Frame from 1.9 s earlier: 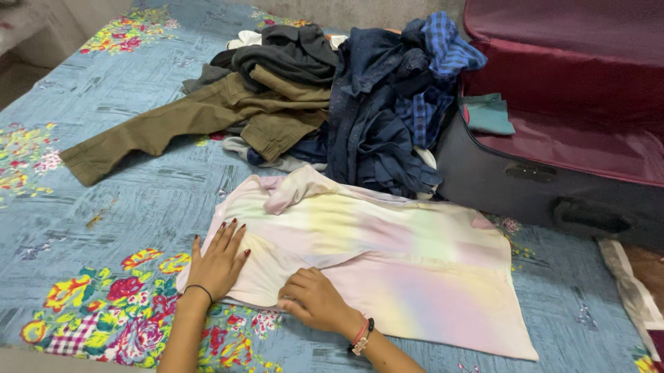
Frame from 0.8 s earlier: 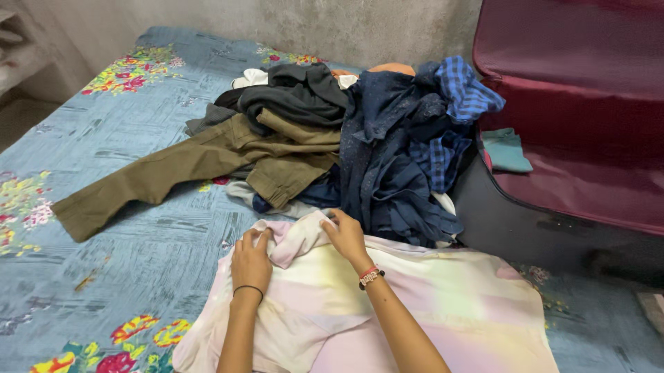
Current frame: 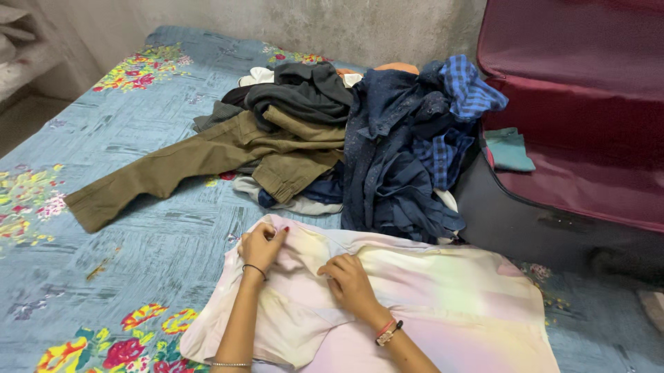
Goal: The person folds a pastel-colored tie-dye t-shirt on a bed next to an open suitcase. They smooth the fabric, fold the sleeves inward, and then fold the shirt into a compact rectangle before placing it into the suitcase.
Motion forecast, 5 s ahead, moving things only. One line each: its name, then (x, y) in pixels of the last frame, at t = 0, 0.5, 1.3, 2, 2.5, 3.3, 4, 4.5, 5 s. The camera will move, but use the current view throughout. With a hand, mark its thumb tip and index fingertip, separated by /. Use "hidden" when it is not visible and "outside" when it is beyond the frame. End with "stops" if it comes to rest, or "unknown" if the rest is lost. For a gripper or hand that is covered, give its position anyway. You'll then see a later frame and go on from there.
pastel tie-dye t-shirt: (371, 306) (375, 310) (378, 315) (374, 308) (372, 308) (373, 313) (375, 315) (361, 319) (367, 321)
left hand: (285, 230)/(273, 232) (289, 278)/(282, 255) (261, 260)/(261, 259) (278, 232)/(260, 218) (276, 227)/(261, 213) (307, 253)/(307, 233) (294, 254)/(307, 235) (251, 262)/(272, 240) (250, 274)/(271, 252)
right hand: (329, 279)/(321, 272) (329, 282)/(321, 274) (328, 288)/(320, 281) (330, 261)/(329, 242) (339, 268)/(333, 253) (372, 264)/(367, 253) (438, 261)/(440, 254) (480, 285)/(480, 276) (529, 314)/(516, 301)

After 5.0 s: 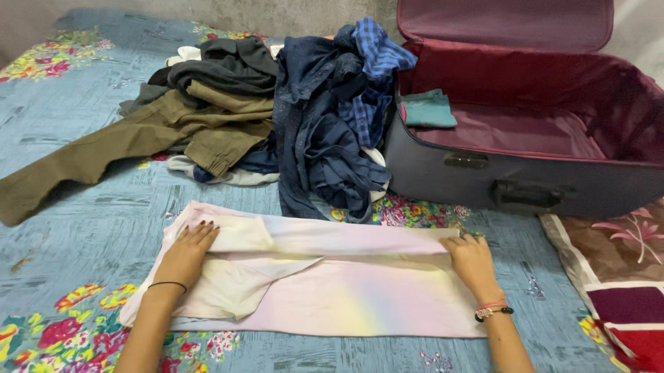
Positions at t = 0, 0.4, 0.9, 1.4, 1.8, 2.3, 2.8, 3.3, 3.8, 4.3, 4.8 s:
pastel tie-dye t-shirt: (313, 276) (316, 277) (311, 277) (309, 263) (311, 261) (304, 257) (309, 260) (314, 259) stops
left hand: (198, 249)/(216, 226) (197, 263)/(210, 236) (197, 211)/(189, 197) (170, 196)/(159, 197) (196, 198)/(186, 198) (290, 254)/(295, 233) (332, 278)/(331, 251) (330, 279)/(330, 252) (321, 277)/(323, 261) (245, 310)/(230, 285) (188, 316)/(178, 312)
right hand: (453, 249)/(443, 240) (472, 272)/(456, 260) (456, 230)/(465, 230) (476, 215)/(482, 224) (452, 213)/(464, 221) (442, 217)/(451, 204) (437, 258)/(451, 235) (426, 276)/(441, 252) (373, 275)/(377, 252) (277, 310)/(267, 291) (266, 318)/(255, 318)

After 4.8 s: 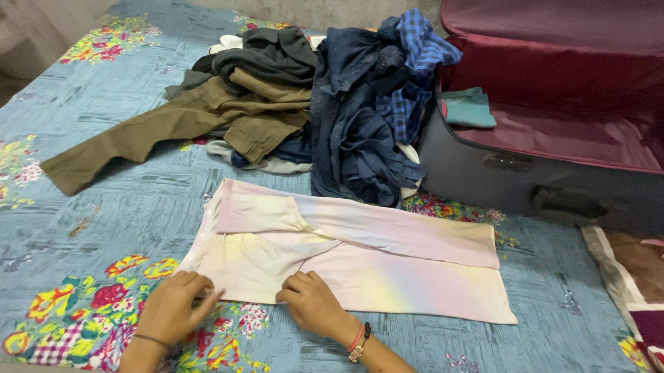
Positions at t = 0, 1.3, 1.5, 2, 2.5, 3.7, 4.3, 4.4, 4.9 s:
pastel tie-dye t-shirt: (342, 255) (346, 257) (346, 258) (347, 258) (346, 261) (336, 262) (331, 257) (331, 256) (323, 256)
left hand: (217, 295)/(209, 290) (216, 238)/(216, 233) (218, 238)/(213, 236) (216, 240)/(208, 238) (228, 225)/(228, 213) (247, 214)/(228, 189) (240, 213)/(230, 201) (240, 212)/(230, 198) (389, 267)/(392, 242)
right hand: (291, 304)/(281, 302) (308, 237)/(300, 229) (302, 247)/(301, 241) (309, 238)/(310, 224) (324, 241)/(314, 221) (370, 246)/(370, 220) (391, 258)/(399, 246) (393, 259)/(401, 246) (400, 253)/(407, 229)

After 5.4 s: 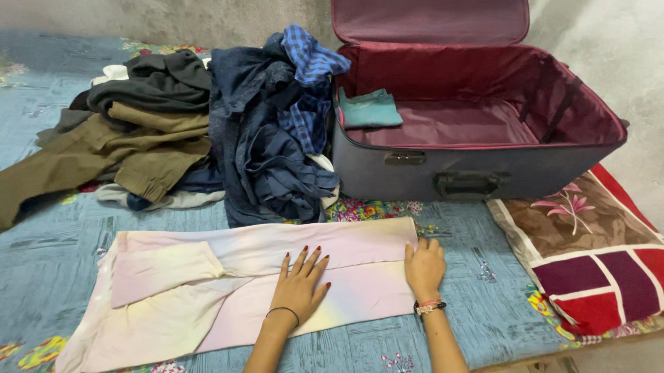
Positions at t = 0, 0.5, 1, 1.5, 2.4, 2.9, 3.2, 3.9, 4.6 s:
pastel tie-dye t-shirt: (252, 286) (251, 286) (238, 286) (238, 287) (233, 282) (227, 286) (214, 289) (193, 297) (185, 297)
left hand: (326, 285)/(325, 257) (327, 285)/(326, 257) (326, 282)/(325, 259) (347, 247)/(347, 248) (346, 259)/(345, 239) (310, 258)/(309, 219) (257, 260)/(267, 219) (126, 267)/(151, 231) (168, 280)/(178, 254)
right hand: (407, 244)/(420, 242) (400, 248)/(410, 237) (359, 256)/(362, 245) (351, 270)/(351, 252) (379, 296)/(368, 283) (314, 304)/(313, 269) (257, 318)/(257, 268) (99, 328)/(104, 280) (218, 248)/(211, 242)

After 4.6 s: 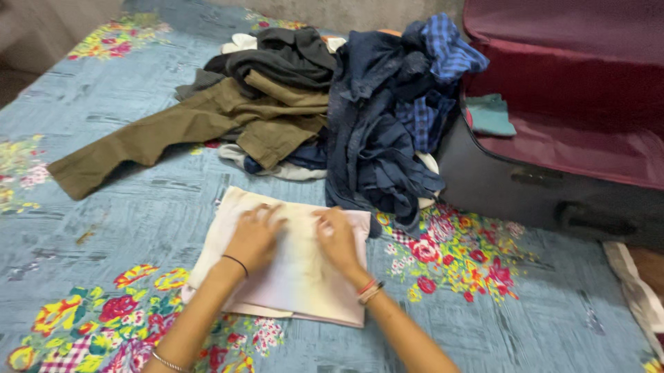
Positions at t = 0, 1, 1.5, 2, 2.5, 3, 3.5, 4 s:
pastel tie-dye t-shirt: (284, 259) (292, 258) (359, 277) (406, 285) stops
left hand: (272, 239)/(285, 218) (363, 340)/(366, 333) (445, 366)/(447, 362) outside/(503, 366) (400, 256)/(384, 227) (382, 251)/(370, 223) (408, 288)/(402, 255) (373, 297)/(364, 257)
right hand: (319, 222)/(315, 215) (380, 206)/(377, 206) (443, 217)/(436, 217) (493, 233)/(489, 230) (423, 257)/(432, 237) (470, 262)/(485, 244) (415, 293)/(424, 265) (450, 293)/(468, 271)

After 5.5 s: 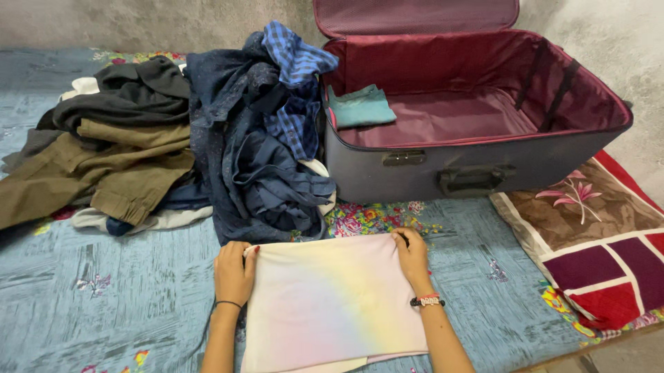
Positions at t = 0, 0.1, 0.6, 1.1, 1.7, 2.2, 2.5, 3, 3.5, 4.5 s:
left hand: (255, 249)/(251, 249) (257, 251)/(252, 252) (255, 251)/(248, 252) (256, 251)/(248, 252) (302, 277)/(301, 261) (318, 294)/(311, 257) (319, 296)/(310, 259) (315, 291)/(307, 260) (297, 289)/(280, 248) outside/(318, 320)
right hand: (396, 235)/(396, 232) (396, 235)/(396, 233) (397, 236)/(396, 230) (398, 232)/(396, 228) (371, 257)/(372, 247) (378, 247)/(379, 229) (317, 246)/(313, 240) (303, 241)/(309, 231) (369, 257)/(378, 231) (342, 319)/(343, 288)

